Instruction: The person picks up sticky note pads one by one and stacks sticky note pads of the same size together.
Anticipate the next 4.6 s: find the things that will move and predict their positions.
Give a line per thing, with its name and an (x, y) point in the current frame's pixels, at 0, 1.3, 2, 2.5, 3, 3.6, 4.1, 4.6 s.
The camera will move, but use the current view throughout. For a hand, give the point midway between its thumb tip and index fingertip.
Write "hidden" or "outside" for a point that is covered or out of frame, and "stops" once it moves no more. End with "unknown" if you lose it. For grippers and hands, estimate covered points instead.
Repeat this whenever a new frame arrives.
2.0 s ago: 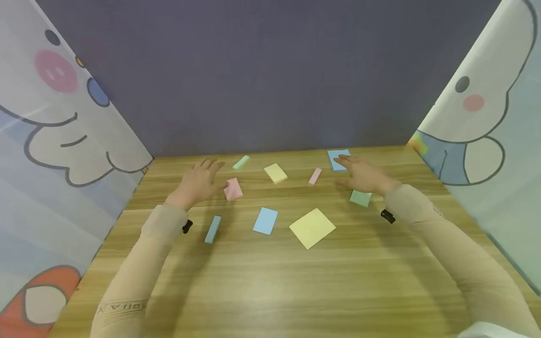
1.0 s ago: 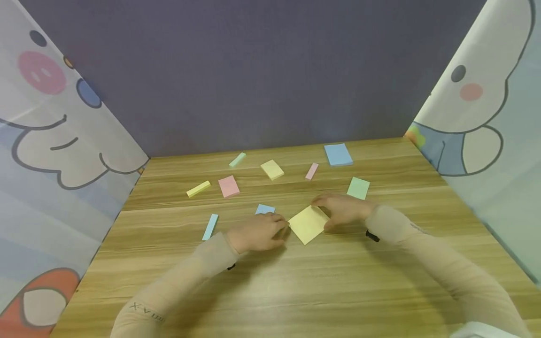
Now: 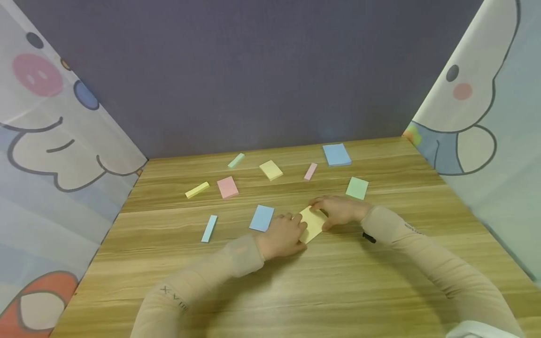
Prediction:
large yellow sticky note pad: (310, 224) (308, 221) (307, 218) (305, 214) stops
left hand: (302, 244) (297, 237) (293, 233) (291, 226) (292, 225) (291, 222) stops

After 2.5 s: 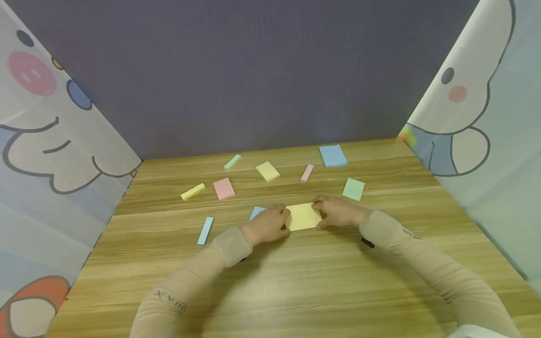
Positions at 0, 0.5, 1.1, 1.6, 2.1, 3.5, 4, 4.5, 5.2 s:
right hand: (315, 220) (315, 221) (315, 221) (316, 218) (316, 218) (319, 216) (326, 204) (333, 188) (340, 164)

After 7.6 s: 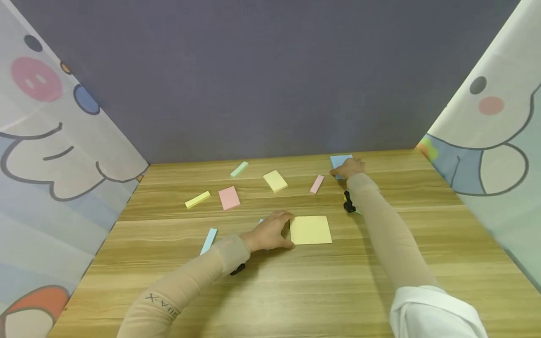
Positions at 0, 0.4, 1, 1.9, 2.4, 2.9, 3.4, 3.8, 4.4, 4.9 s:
large blue sticky note pad: (343, 166) (343, 167) (344, 168) (345, 166) (344, 164) (344, 165) (345, 166) (342, 165) (337, 172) (335, 178)

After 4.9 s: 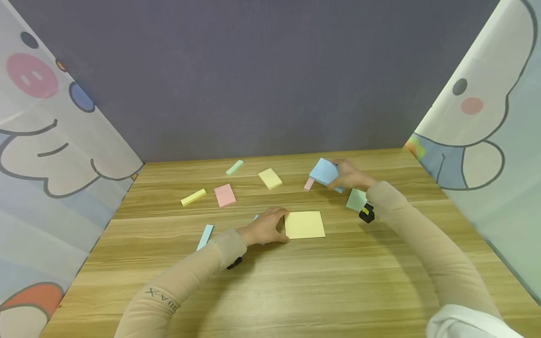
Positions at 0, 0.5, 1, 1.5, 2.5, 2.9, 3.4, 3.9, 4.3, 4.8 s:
large blue sticky note pad: (328, 175) (323, 182) (317, 193) (314, 203) (310, 219) (308, 221) stops
right hand: (331, 177) (325, 182) (319, 194) (314, 204) (309, 222) stops

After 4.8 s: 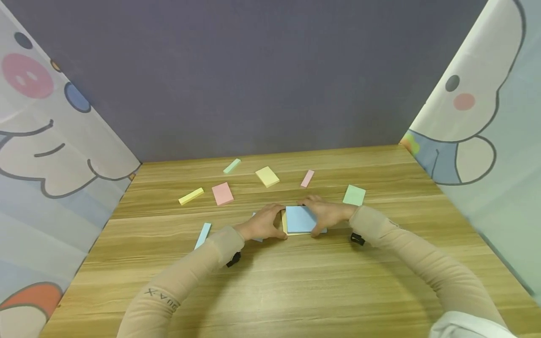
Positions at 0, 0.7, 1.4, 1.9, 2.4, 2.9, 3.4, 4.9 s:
right hand: (304, 221) (315, 220) (315, 223) (314, 222) (310, 221) (310, 222) (311, 222) (310, 217)

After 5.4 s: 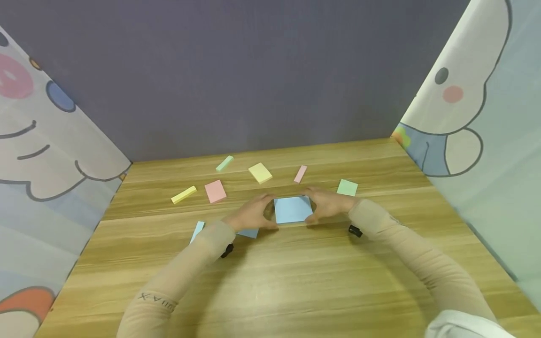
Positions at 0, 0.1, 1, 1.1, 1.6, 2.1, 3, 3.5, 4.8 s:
narrow blue sticky note pad: (196, 234) (196, 234) (196, 234) (196, 234) (199, 235) (200, 234) (208, 230) (222, 219) (221, 219)
left hand: (277, 214) (274, 212) (224, 216) (214, 217) (191, 245) (192, 246) (197, 242) (212, 231) (212, 229)
right hand: (301, 209) (301, 207) (307, 202) (308, 201) (309, 202) (308, 201) (268, 197) (255, 195) outside

